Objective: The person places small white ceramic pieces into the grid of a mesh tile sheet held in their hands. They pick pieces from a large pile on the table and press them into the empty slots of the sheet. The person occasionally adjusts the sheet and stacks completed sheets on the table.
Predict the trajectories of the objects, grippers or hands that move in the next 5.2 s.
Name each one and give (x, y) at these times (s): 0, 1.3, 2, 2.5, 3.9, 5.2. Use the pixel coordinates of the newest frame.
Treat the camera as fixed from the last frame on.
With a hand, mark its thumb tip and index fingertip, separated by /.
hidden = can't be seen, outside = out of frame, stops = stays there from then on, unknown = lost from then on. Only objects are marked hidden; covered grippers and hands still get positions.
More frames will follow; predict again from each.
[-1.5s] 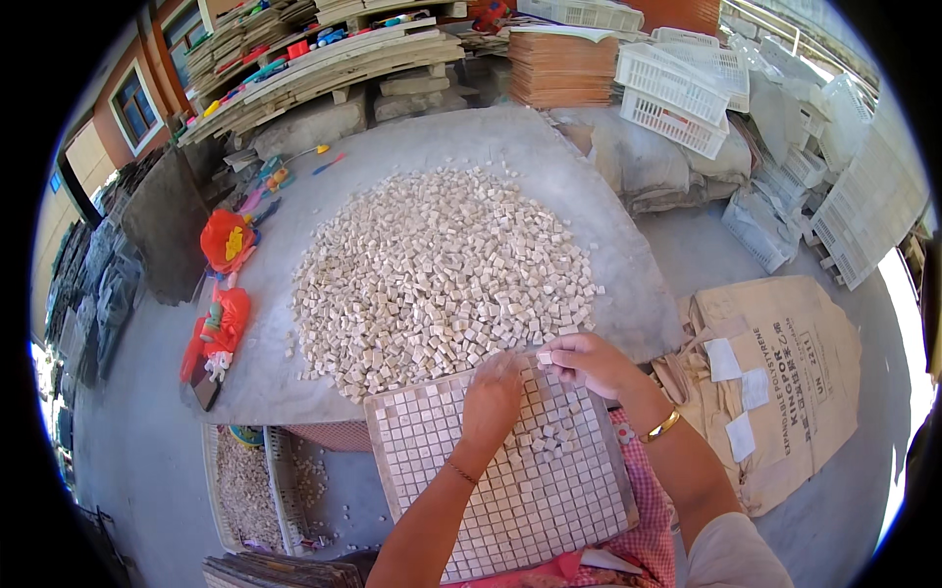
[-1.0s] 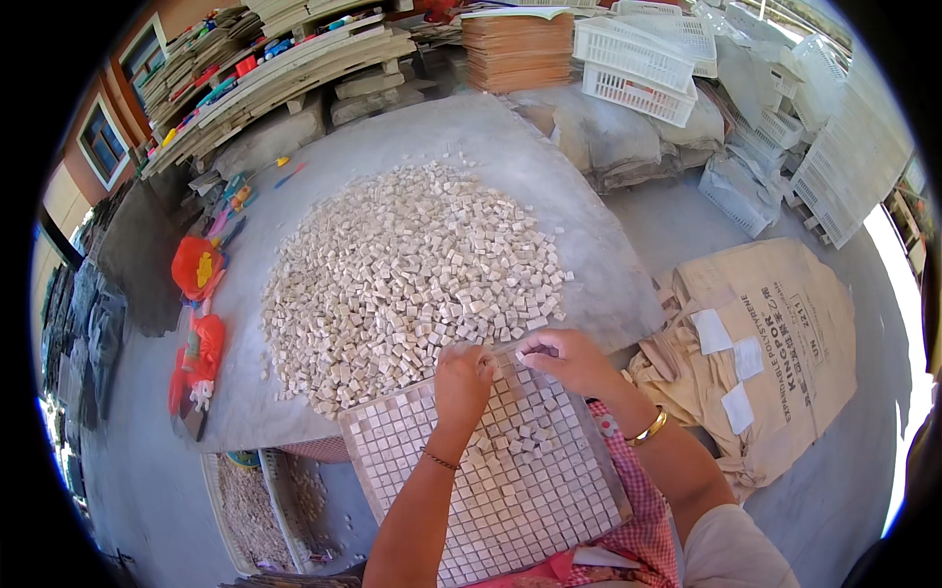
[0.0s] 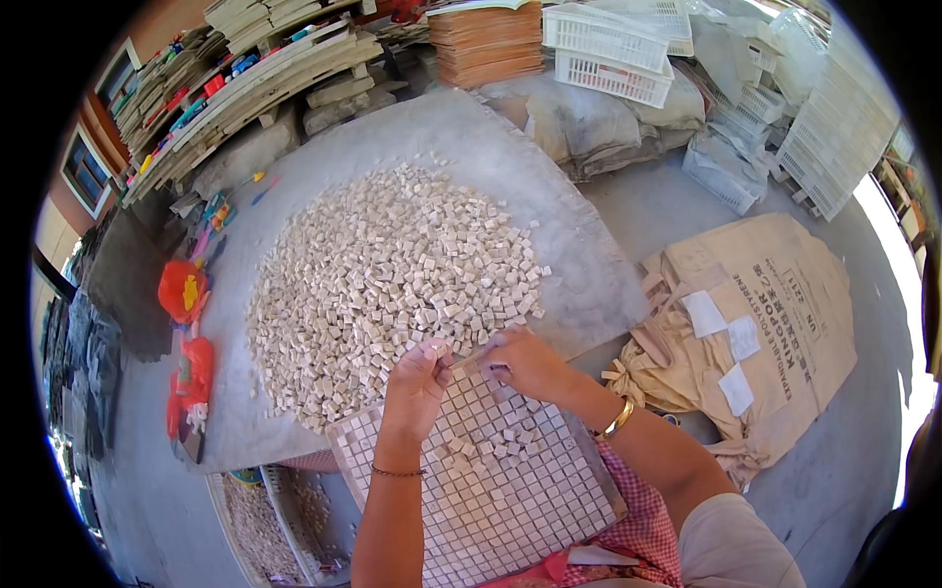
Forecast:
left hand: (432, 350)/(443, 343) (424, 425)/(425, 417) (399, 526)/(399, 524) (424, 527)/(424, 524) (460, 526)/(462, 521) (509, 445)/(511, 436)
right hand: (492, 374)/(488, 370) (479, 367)/(479, 363) (495, 362)/(499, 357) (536, 403)/(535, 390) (514, 387)/(515, 382) (535, 434)/(533, 422)

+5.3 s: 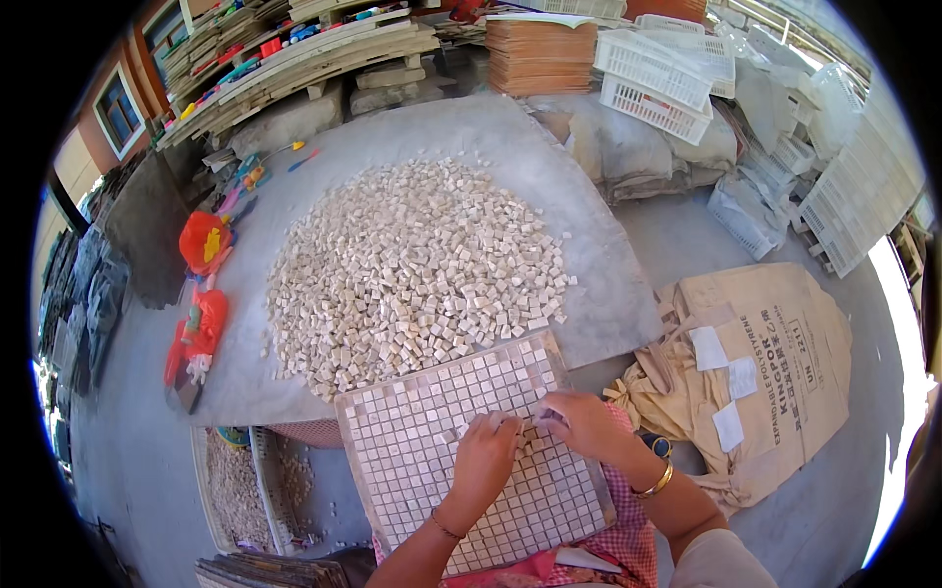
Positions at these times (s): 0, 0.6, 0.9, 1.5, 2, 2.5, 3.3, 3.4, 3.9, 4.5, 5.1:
left hand: (517, 436)/(520, 427) (491, 453)/(493, 439) (507, 449)/(511, 436) (504, 369)/(498, 358) (496, 360)/(492, 354) (503, 357)/(502, 354) (478, 439)/(480, 429) (488, 412)/(486, 403) (511, 352)/(509, 348) (503, 359)/(507, 351) (540, 411)/(525, 364)
right hand: (543, 423)/(543, 412) (536, 384)/(537, 378) (541, 452)/(536, 436) (531, 370)/(536, 367) (530, 375)/(532, 370) (525, 433)/(520, 424) (523, 431)/(528, 419) (536, 378)/(541, 366) (536, 349)/(532, 342) (542, 344)/(538, 344) (547, 342)/(550, 338)

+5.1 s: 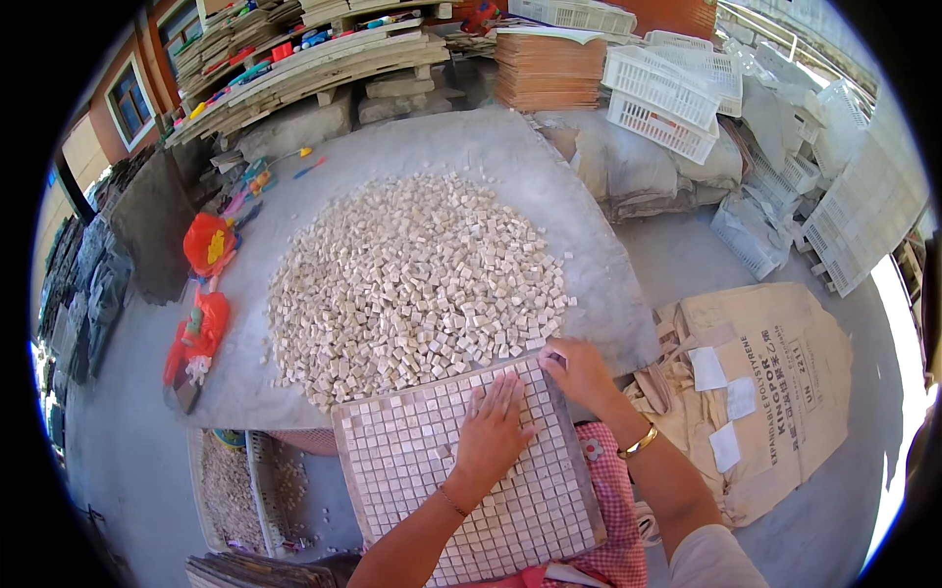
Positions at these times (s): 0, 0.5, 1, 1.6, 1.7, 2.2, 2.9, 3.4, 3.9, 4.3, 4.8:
left hand: (534, 429)/(520, 383) (428, 484)/(398, 440) (363, 535)/(353, 515) (357, 536)/(356, 522) (358, 536)/(357, 522) (353, 537)/(355, 525) (401, 543)/(408, 533) (400, 539)/(408, 531) (404, 540)/(413, 533) (401, 540)/(408, 530) (391, 540)/(399, 532)
right hand: (543, 361)/(546, 358) (535, 372)/(537, 368) (553, 364)/(553, 357) (562, 387)/(558, 368) (562, 388)/(558, 369) (572, 383)/(568, 371) (563, 401)/(555, 376) (556, 388)/(553, 376) (539, 402)/(539, 391) (479, 453)/(473, 441) (449, 388)/(445, 379)

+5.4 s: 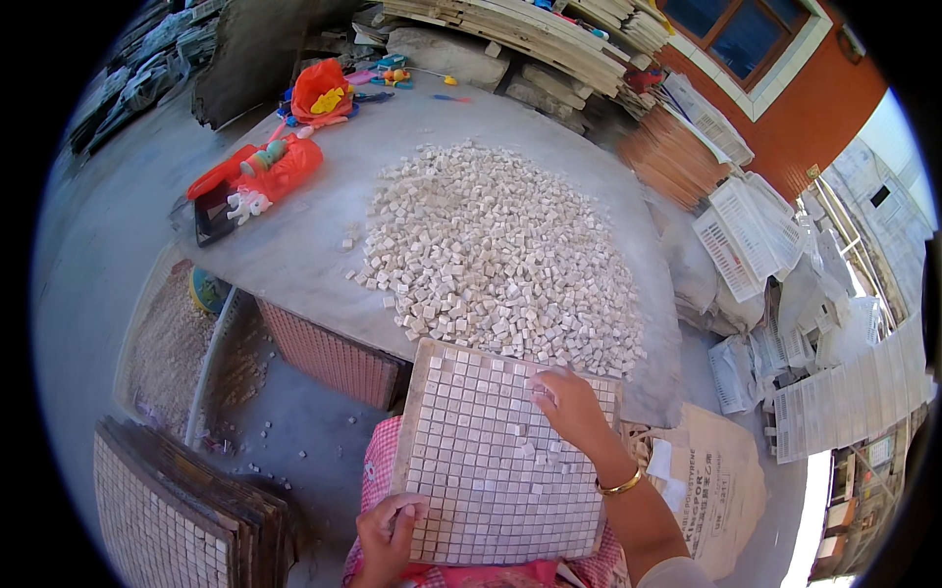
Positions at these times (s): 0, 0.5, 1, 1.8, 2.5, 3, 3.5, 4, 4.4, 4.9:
left hand: (409, 505)/(419, 498) (411, 504)/(421, 498) (519, 473)/(534, 455) (498, 379)/(507, 367) (511, 395)/(517, 381) (519, 453)/(524, 441) (458, 383)/(460, 365) (434, 374)/(442, 358) (435, 370)/(437, 362) (475, 412)/(477, 408)
right hand: (535, 402)/(532, 386) (523, 438)/(525, 422) (544, 400)/(541, 388) (556, 415)/(557, 409) (541, 461)/(542, 444) (549, 449)/(546, 432) (493, 372)/(496, 364) (487, 373)/(488, 361) (557, 457)/(560, 446) (575, 485)/(579, 474)

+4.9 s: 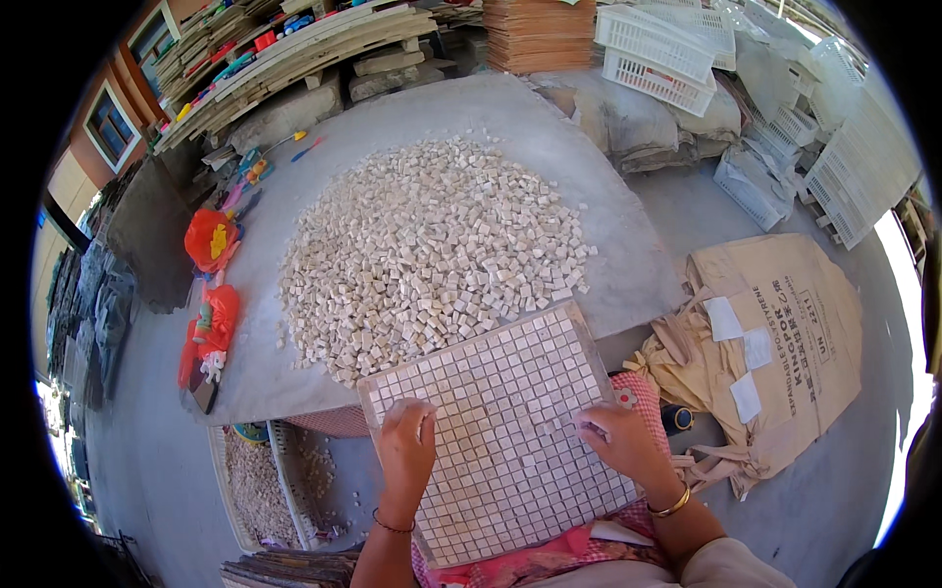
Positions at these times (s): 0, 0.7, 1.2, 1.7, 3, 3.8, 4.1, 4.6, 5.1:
small white ceramic tile: hidden (559, 428) (573, 426) (566, 426) (581, 416) (589, 407) stops
left hand: (434, 417)/(432, 413) (525, 426)/(520, 418) (498, 411)/(498, 408) (365, 395)/(356, 379) (511, 432)/(512, 420) (526, 433)/(521, 398) (543, 452)/(528, 401) unknown
right hand: (582, 433)/(580, 419) (558, 434)/(559, 417) (572, 433)/(574, 420) (571, 435)/(573, 421) (582, 424)/(585, 410) (589, 416)/(590, 402) stops

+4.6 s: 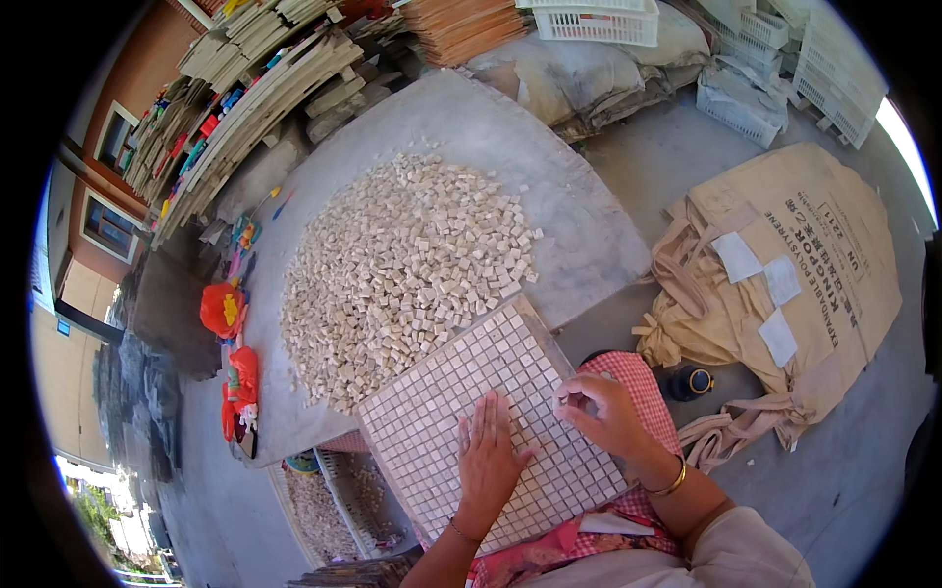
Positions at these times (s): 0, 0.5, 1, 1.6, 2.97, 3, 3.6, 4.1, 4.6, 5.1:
small white ceramic tile: (558, 401) (556, 402) (558, 400) (560, 398) (572, 397) (571, 398) (529, 443) hidden hidden hidden
right hand: (559, 412)/(559, 396) (558, 413)/(558, 395) (559, 410)/(559, 394) (560, 407)/(560, 392) (570, 407)/(570, 392) (571, 408)/(570, 393) (532, 451)/(528, 434) (495, 394)/(485, 386) (514, 392)/(505, 388) (519, 402)/(512, 392)

